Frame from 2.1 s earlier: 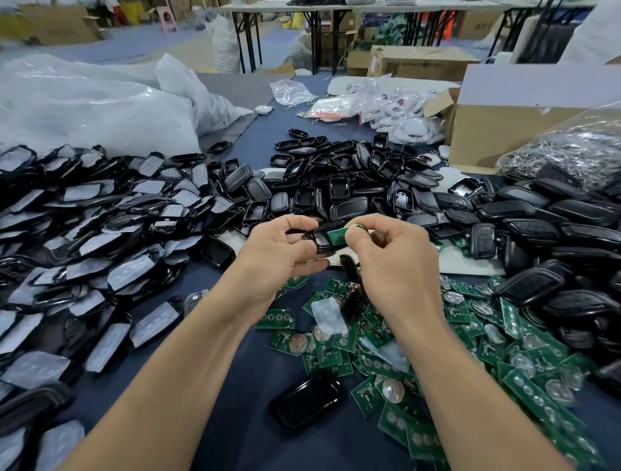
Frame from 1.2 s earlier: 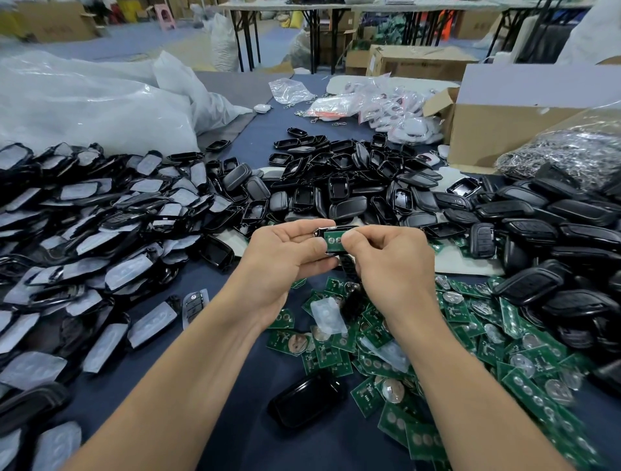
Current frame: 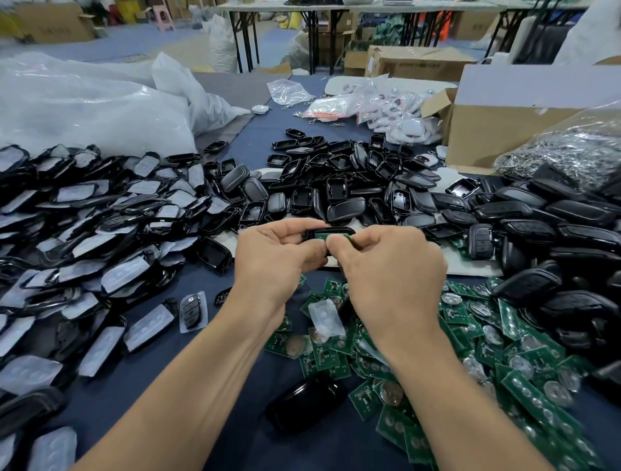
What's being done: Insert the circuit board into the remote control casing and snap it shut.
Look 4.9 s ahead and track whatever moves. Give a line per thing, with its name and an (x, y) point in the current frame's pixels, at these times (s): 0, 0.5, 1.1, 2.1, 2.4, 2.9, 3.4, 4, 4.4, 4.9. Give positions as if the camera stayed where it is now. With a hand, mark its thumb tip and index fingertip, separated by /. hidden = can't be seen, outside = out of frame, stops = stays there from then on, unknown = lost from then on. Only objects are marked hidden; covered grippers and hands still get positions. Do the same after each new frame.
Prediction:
black remote casing half: (328, 238) (327, 236) (334, 243) (341, 241) (339, 243) (337, 241) (341, 240) (330, 237) (332, 234) (325, 237)
green circuit board: (330, 237) (330, 237) (336, 245) (342, 239) (340, 242) (338, 241) (342, 239) (332, 235) (333, 232) (326, 234)
left hand: (328, 245)/(328, 227) (325, 241)/(324, 222) (331, 244)/(340, 229) (337, 246)/(339, 232) (338, 251)/(342, 231) (336, 248)/(341, 234) (338, 249)/(338, 228) (328, 244)/(326, 228) (322, 251)/(335, 233) (325, 230)/(330, 225)
right hand: (331, 232)/(348, 262) (340, 241)/(335, 243) (349, 244)/(338, 229) (346, 242)/(344, 236) (346, 236)/(337, 233) (340, 238)/(338, 233) (342, 242)/(337, 231) (336, 249)/(328, 228) (342, 237)/(332, 221) (334, 241)/(323, 224)

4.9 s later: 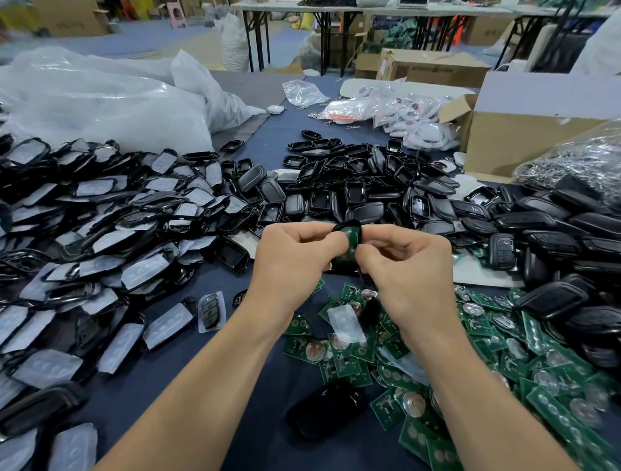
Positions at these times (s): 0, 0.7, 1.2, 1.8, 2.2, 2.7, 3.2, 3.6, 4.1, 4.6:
black remote casing half: (347, 243) (243, 210) (167, 215) (154, 211) (207, 210) (307, 249) (291, 221) (325, 237) (310, 225) (330, 241)
green circuit board: (349, 240) (241, 205) (165, 213) (222, 227) (260, 236) (307, 248) (289, 218) (325, 238) (309, 226) (329, 233)
black remote cover with button pad: hidden hidden hidden hidden (282, 234) (341, 238) (330, 224) (358, 235) (389, 230) (355, 239)
glossy black remote shell: (231, 253) (231, 254) (230, 255) (244, 263) (253, 269) stops
left hand: (348, 236)/(353, 230) (232, 198)/(246, 205) (161, 213)/(165, 216) (149, 210)/(155, 212) (198, 204)/(203, 207) (308, 231)/(335, 223) (314, 222)/(309, 205) (343, 243)/(359, 226) (334, 213)/(337, 202) (329, 243)/(342, 215)
right hand: (357, 247)/(347, 230) (310, 263)/(292, 253) (244, 266)/(228, 244) (218, 252)/(200, 250) (303, 237)/(293, 247) (356, 250)/(344, 258) (368, 251)/(358, 243) (366, 228)/(351, 236) (400, 221)/(383, 225) (342, 248)/(356, 244)

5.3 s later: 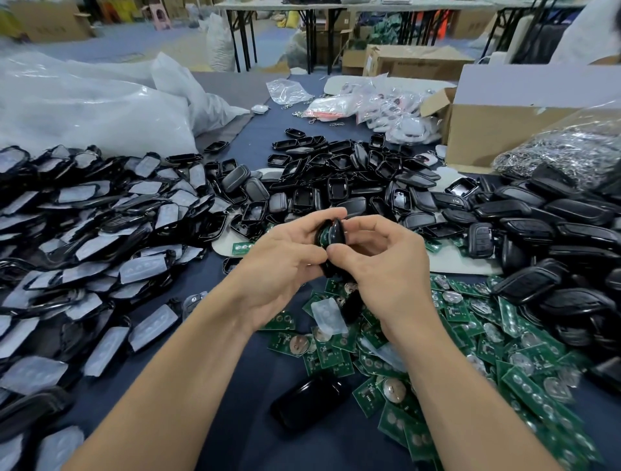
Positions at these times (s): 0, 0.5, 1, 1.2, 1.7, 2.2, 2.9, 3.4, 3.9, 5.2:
black remote casing half: (326, 243) (325, 249) (329, 247) (333, 246) (332, 246) (330, 246) (331, 238) (332, 239) (331, 236) (345, 233)
black remote cover with button pad: (336, 240) (331, 249) (334, 247) (338, 246) (337, 246) (334, 246) (333, 237) (334, 237) (333, 235) (348, 233)
left hand: (325, 258)/(347, 217) (321, 267)/(329, 222) (323, 259)/(332, 222) (327, 252)/(333, 219) (328, 256)/(332, 225) (331, 253)/(333, 223) (330, 242)/(328, 217) (326, 236)/(340, 219) (328, 225)/(329, 203) (304, 204)/(330, 220)
right hand: (326, 248)/(339, 229) (319, 259)/(329, 231) (323, 261)/(330, 234) (325, 259)/(330, 232) (330, 265)/(331, 234) (329, 267)/(332, 234) (325, 256)/(330, 221) (338, 240)/(334, 223) (336, 240)/(335, 226) (348, 242)/(335, 241)

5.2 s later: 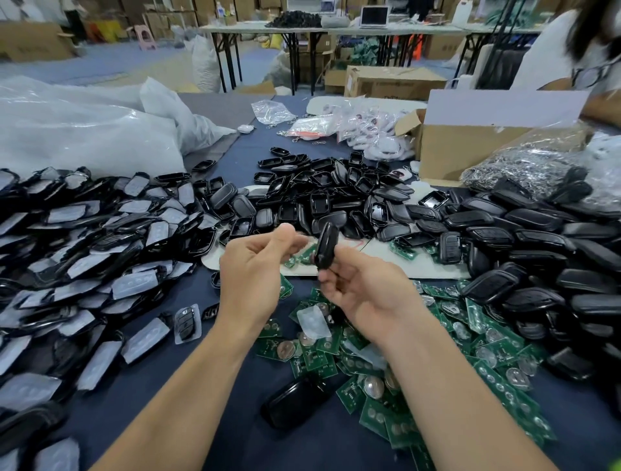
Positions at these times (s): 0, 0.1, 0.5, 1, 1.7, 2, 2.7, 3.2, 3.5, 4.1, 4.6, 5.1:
black remote casing half: (326, 245) (359, 228) hidden hidden hidden hidden hidden hidden hidden hidden hidden hidden
black remote cover with button pad: (329, 245) (361, 228) hidden hidden hidden hidden hidden hidden hidden hidden hidden hidden
black remote casing half: hidden hidden hidden hidden (270, 233) (298, 248) (288, 243) (294, 248) stops
left hand: (288, 219)/(311, 233) (287, 221)/(309, 237) (289, 226)/(307, 248) (297, 234)/(304, 241) (270, 232)/(266, 200) (282, 240)/(311, 228) (276, 232)/(306, 225) (282, 238)/(313, 229) (280, 239)/(309, 230) stops
right hand: (329, 253)/(317, 252) (366, 234)/(349, 233) (390, 239)/(378, 214) (370, 222)/(354, 224) (344, 280)/(332, 263) (348, 276)/(336, 266) (362, 283)/(342, 291) (342, 282)/(343, 279) (355, 285)/(336, 269) (339, 279)/(363, 262) (338, 284)/(345, 270) (358, 255)/(353, 277)

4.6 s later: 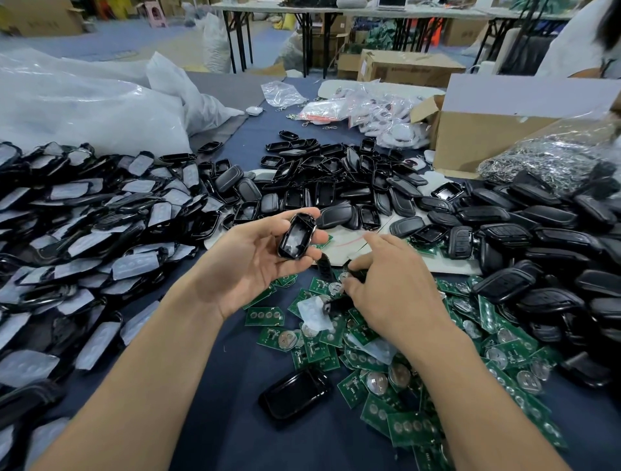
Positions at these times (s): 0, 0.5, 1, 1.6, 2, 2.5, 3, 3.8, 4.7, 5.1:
black remote casing half: (297, 236) (297, 237) (317, 248) (326, 245) (310, 251) (310, 243) (329, 230) (338, 246) stops
green circuit board: hidden (349, 262) (339, 248) (332, 248) (335, 250) (343, 243) (344, 244) (344, 251) (343, 253) (339, 250)
left hand: (287, 225)/(316, 218) (287, 226)/(314, 217) (312, 239)/(335, 231) (312, 235)/(333, 236) (316, 258)/(326, 242) (308, 238)/(319, 231) (325, 252)/(335, 237) (324, 264)/(340, 249) (324, 261)/(342, 245) (329, 260)/(334, 246)
right hand: (343, 274)/(352, 260) (366, 246)/(360, 268) (356, 244)/(343, 246) (340, 242)/(339, 250) (345, 243)/(342, 246) (351, 239)/(350, 243) (351, 241)/(350, 240) (349, 246)/(349, 246) (349, 246)/(348, 250) (343, 242)/(347, 250)

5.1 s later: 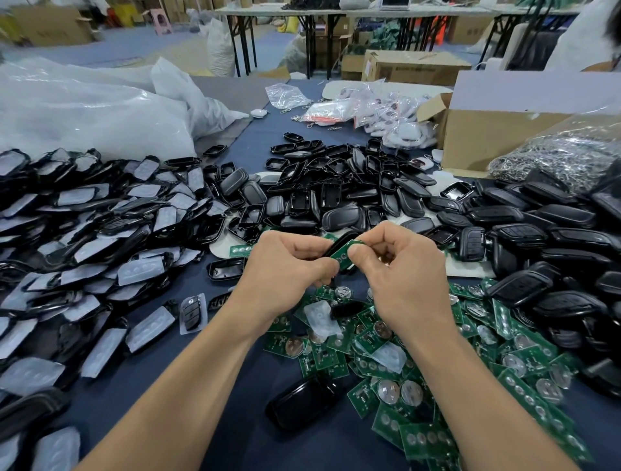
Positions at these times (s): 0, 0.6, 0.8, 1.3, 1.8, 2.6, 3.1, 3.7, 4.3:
black remote casing half: (342, 249) (351, 245) (348, 247) (347, 249) (346, 251) (350, 248) (342, 239) (325, 252) (322, 258)
green circuit board: (346, 253) (354, 247) (349, 248) (348, 252) (347, 253) (352, 248) (343, 237) (327, 249) (323, 255)
left hand: (336, 264)/(342, 250) (337, 253)/(340, 246) (346, 267)/(352, 246) (338, 264)/(347, 249) (340, 266)/(350, 244) (334, 259)/(342, 250) (332, 254)/(333, 216) (136, 206)/(147, 208) (163, 223)/(139, 172)
right hand: (350, 245)/(355, 254) (348, 239)/(359, 223) (350, 240)/(359, 234) (350, 240)/(355, 231) (349, 242)/(354, 241) (344, 254)/(343, 250) (343, 250)/(326, 236) (330, 256)/(309, 242) (327, 262)/(305, 248)

